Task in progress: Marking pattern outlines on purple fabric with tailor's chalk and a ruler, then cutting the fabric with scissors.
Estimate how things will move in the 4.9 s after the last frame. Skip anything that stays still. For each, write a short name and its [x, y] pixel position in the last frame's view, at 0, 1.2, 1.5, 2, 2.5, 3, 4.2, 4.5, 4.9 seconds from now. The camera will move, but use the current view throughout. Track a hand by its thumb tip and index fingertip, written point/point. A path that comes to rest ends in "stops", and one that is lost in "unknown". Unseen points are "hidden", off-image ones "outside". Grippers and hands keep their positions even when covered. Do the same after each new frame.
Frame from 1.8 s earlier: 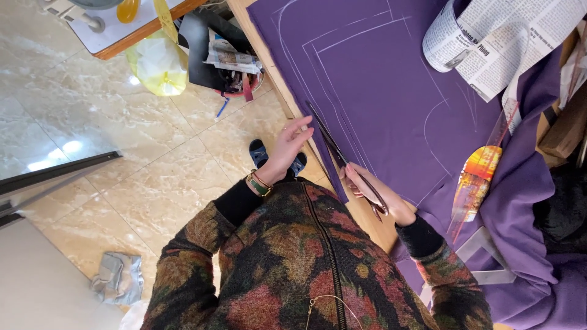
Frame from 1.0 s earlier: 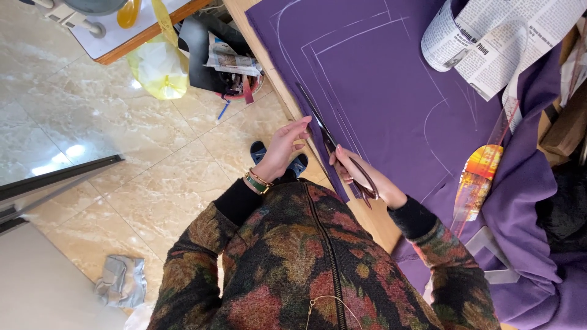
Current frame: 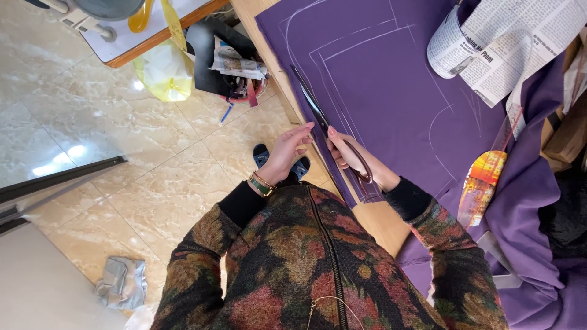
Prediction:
large tailor's scissors: [327, 128] [315, 111] [311, 108] [305, 108] [298, 107] [292, 101] [305, 105] [301, 106] [299, 107]
narrow purple fabric strip: [322, 147] [309, 129] [306, 126] [298, 124] [289, 128] [280, 123] [285, 29] [268, 47] [268, 37]
left hand: [309, 129]/[313, 123] [303, 130]/[307, 126] [301, 129]/[305, 127] [293, 132]/[299, 128] [281, 133]/[289, 129] [276, 133]/[284, 130] [286, 39]/[293, 27] [272, 35]/[273, 22] [285, 73]/[282, 50]
right hand: [328, 127]/[329, 149] [314, 107]/[311, 132] [313, 106]/[307, 131] [311, 107]/[302, 133] [307, 108]/[295, 133] [299, 102]/[287, 127] [314, 103]/[302, 129] [310, 108]/[297, 130] [304, 107]/[293, 129]

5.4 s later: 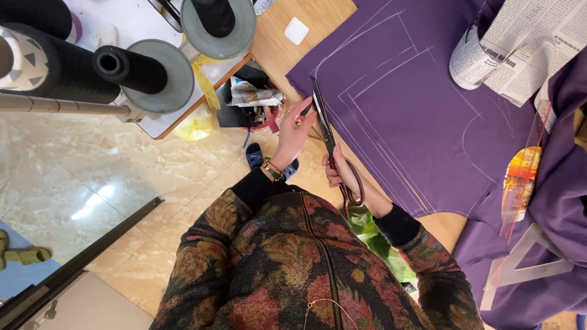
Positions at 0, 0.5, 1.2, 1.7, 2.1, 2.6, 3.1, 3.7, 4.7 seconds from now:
large tailor's scissors: [329, 140] [325, 142] [318, 138] [308, 136] [304, 135] [301, 136] [296, 131] [289, 127] [286, 116]
narrow purple fabric strip: [305, 103] [305, 104] [301, 97] [299, 93] [296, 91] [295, 90] [294, 95] [290, 95] [292, 90]
left hand: [314, 114]/[311, 97] [312, 111]/[308, 95] [304, 108]/[305, 95] [298, 108]/[303, 96] [298, 109]/[303, 96] [298, 75]/[296, 48] [298, 71]/[300, 68] [294, 72]/[300, 71] [293, 71]/[300, 70]
right hand: [338, 144]/[323, 162] [332, 145]/[319, 165] [327, 141]/[309, 160] [317, 141]/[296, 158] [313, 140]/[292, 158] [307, 140]/[291, 160] [299, 134]/[283, 154] [294, 133]/[274, 151] [292, 123]/[269, 138]

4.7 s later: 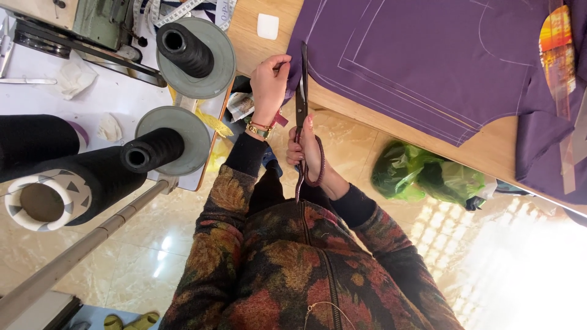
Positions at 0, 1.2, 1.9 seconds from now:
large tailor's scissors: [302, 112] [332, 95] [333, 94]
right hand: [311, 115]/[296, 140] [340, 94]/[331, 120] [335, 96]/[346, 118]

